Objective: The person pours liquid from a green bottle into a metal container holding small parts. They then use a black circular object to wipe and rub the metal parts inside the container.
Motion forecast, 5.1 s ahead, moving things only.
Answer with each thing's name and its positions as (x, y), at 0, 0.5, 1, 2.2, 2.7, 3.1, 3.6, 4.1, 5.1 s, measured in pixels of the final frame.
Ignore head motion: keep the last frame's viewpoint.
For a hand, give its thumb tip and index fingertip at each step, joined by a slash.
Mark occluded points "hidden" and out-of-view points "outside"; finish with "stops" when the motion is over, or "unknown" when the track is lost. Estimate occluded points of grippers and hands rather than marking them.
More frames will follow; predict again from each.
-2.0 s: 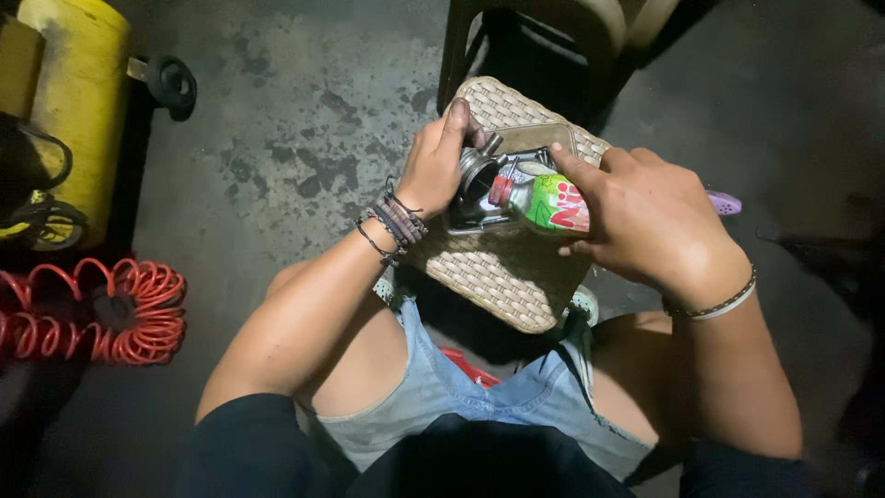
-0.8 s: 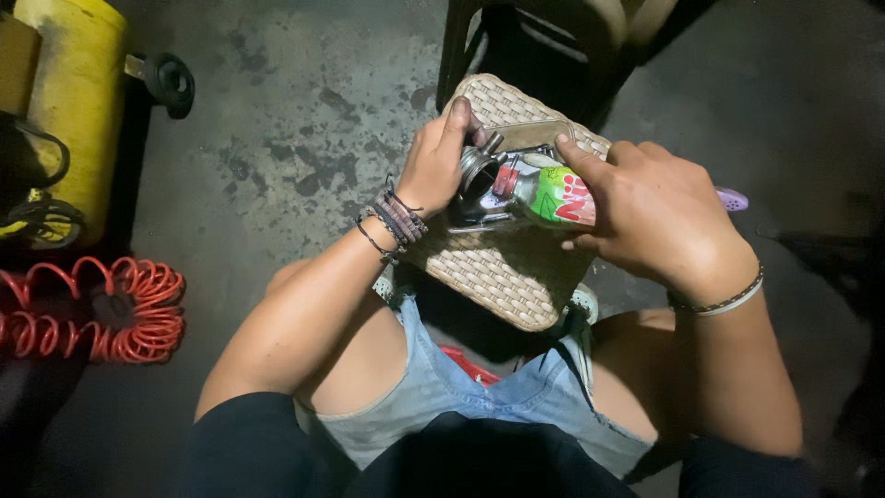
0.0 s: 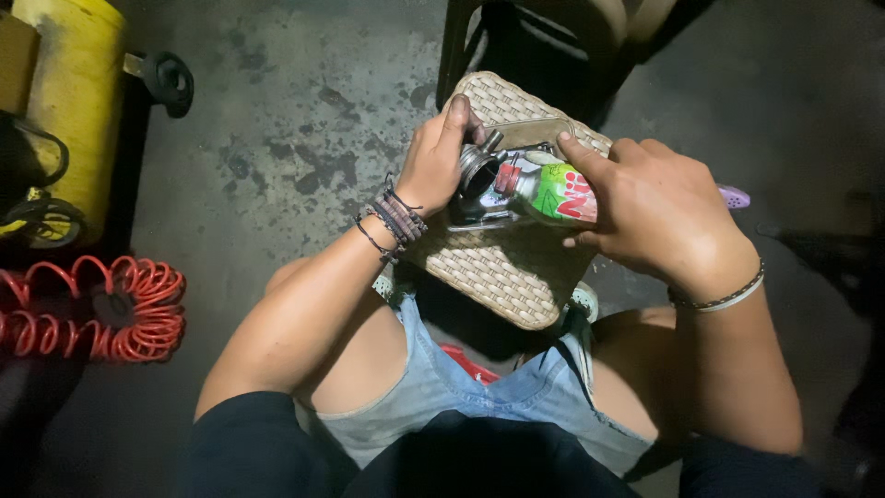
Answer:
green plastic bottle with red cap: (577, 195) (578, 193) (618, 150) (646, 157) stops
black-topped round metal piston with pin: (476, 166) (475, 165) (468, 149) (468, 152) (465, 161) (466, 177) (475, 190) (456, 160) (473, 174)
purple-handled toothbrush: (639, 177) (639, 175) (572, 104) (740, 77) (532, 193) (525, 188) (523, 180) (528, 182) (514, 206)
left hand: (456, 102)/(482, 143) (454, 100)/(481, 143) (431, 84)/(468, 122) (434, 89)/(470, 119) (441, 95)/(486, 116) (452, 131)/(470, 142) (472, 148)/(483, 150) (445, 112)/(461, 126) (452, 110)/(502, 159)
right hand: (572, 248)/(564, 137) (570, 246)/(563, 138) (595, 200)/(600, 122) (786, 78)/(742, 36) (559, 223)/(512, 173) (537, 215)/(500, 169) (532, 204)/(498, 163) (545, 200)/(513, 160) (522, 231)/(490, 169)

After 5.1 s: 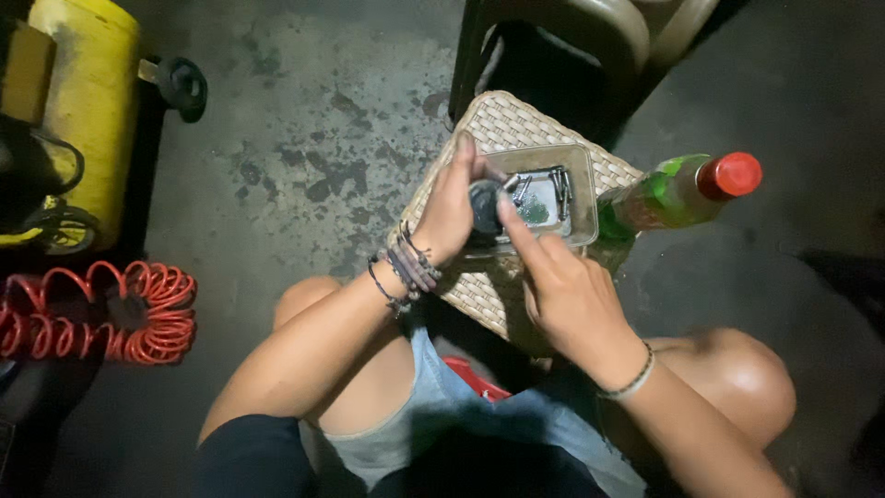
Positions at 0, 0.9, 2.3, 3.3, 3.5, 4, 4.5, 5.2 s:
black-topped round metal piston with pin: (485, 205) (487, 202) (478, 189) (489, 200) (487, 193) (479, 192) (491, 202) (479, 183)
purple-handled toothbrush: (527, 242) (526, 232) (527, 236) (527, 223) (527, 227) (523, 241) (521, 227) (519, 236)
left hand: (465, 142)/(515, 189) (459, 144)/(504, 176) (458, 158)/(491, 159) (472, 173)/(501, 173) (454, 164)/(484, 169) (453, 168)/(483, 168) (476, 180)/(490, 180) (446, 159)/(478, 158)
right hand: (534, 267)/(502, 205) (523, 265)/(505, 197) (528, 270)/(508, 198) (525, 250)/(511, 184) (523, 259)/(509, 195) (524, 264)/(504, 201) (515, 259)/(503, 192) (517, 267)/(503, 199)

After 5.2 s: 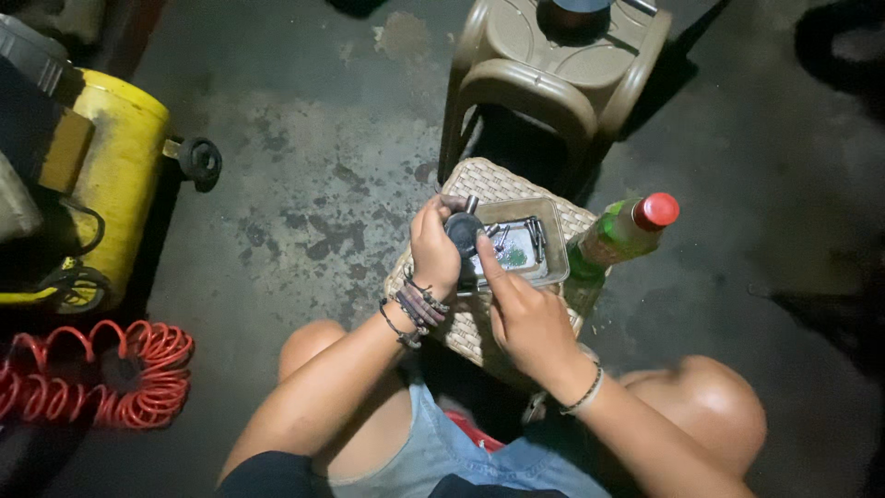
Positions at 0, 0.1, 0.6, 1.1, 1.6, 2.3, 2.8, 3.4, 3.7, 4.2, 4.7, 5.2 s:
purple-handled toothbrush: (499, 274) (500, 264) (502, 272) (499, 267) (505, 259) (504, 267) (506, 258) (505, 268) (504, 267) (507, 259) (500, 261) (500, 254)
left hand: (434, 212)/(461, 211) (455, 220)/(480, 221) (438, 210)/(461, 209) (436, 208)/(463, 206) (449, 214)/(472, 214) (441, 211)/(464, 213) (449, 216)/(475, 211) (441, 211)/(463, 206) (442, 210)/(463, 206) (450, 211)/(472, 209) stops
right hand: (500, 303)/(483, 242) (499, 288)/(483, 235) (503, 294)/(486, 239) (497, 294)/(483, 236) (501, 279)/(488, 225) (502, 292)/(485, 236) (503, 283)/(490, 227) (505, 290)/(487, 237) (505, 289)/(486, 236) (506, 279)/(488, 228) (496, 284)/(482, 233) (497, 274)/(485, 222)

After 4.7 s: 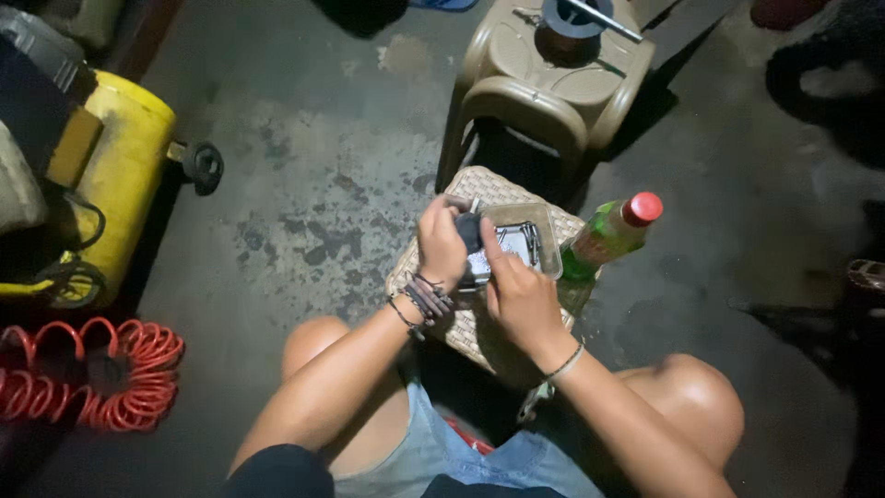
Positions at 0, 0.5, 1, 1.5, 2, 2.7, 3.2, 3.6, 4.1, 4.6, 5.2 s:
purple-handled toothbrush: (499, 256) (500, 249) (497, 262) (500, 267) (519, 237) (501, 261) (511, 258) (507, 266) (495, 261) (496, 256) (486, 277)
left hand: (448, 212)/(468, 208) (450, 212)/(472, 210) (443, 209)/(464, 204) (441, 206)/(462, 201) (455, 211)/(477, 209) (454, 214)/(476, 210) (432, 206)/(456, 202) (435, 209)/(458, 201) (445, 208)/(467, 202) (442, 211)/(464, 204) (431, 207)/(453, 198)
right hand: (495, 279)/(483, 228) (496, 269)/(487, 218) (496, 279)/(485, 231) (493, 286)/(482, 237) (517, 257)/(511, 205) (500, 281)/(483, 230) (507, 279)/(497, 229) (511, 285)/(493, 240) (493, 281)/(480, 230) (490, 276)/(484, 224) (485, 296)/(473, 246)

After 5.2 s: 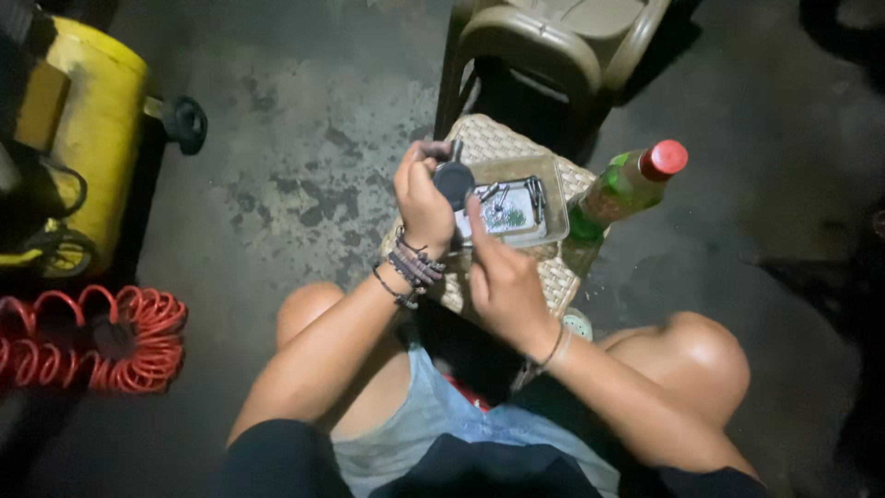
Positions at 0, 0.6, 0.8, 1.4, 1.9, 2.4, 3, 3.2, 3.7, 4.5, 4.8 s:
purple-handled toothbrush: (487, 242) (485, 240) (489, 237) (488, 238) (494, 239) (498, 227) (498, 220) (498, 220) (484, 241) stops
right hand: (485, 262)/(472, 209) (483, 260)/(474, 208) (485, 254)/(479, 204) (486, 262)/(478, 207) (490, 256)/(482, 204) (487, 243)/(483, 186) (487, 246)/(483, 193) (491, 239)/(487, 189) (480, 259)/(473, 204) (488, 260)/(481, 208) (481, 257)/(472, 204)

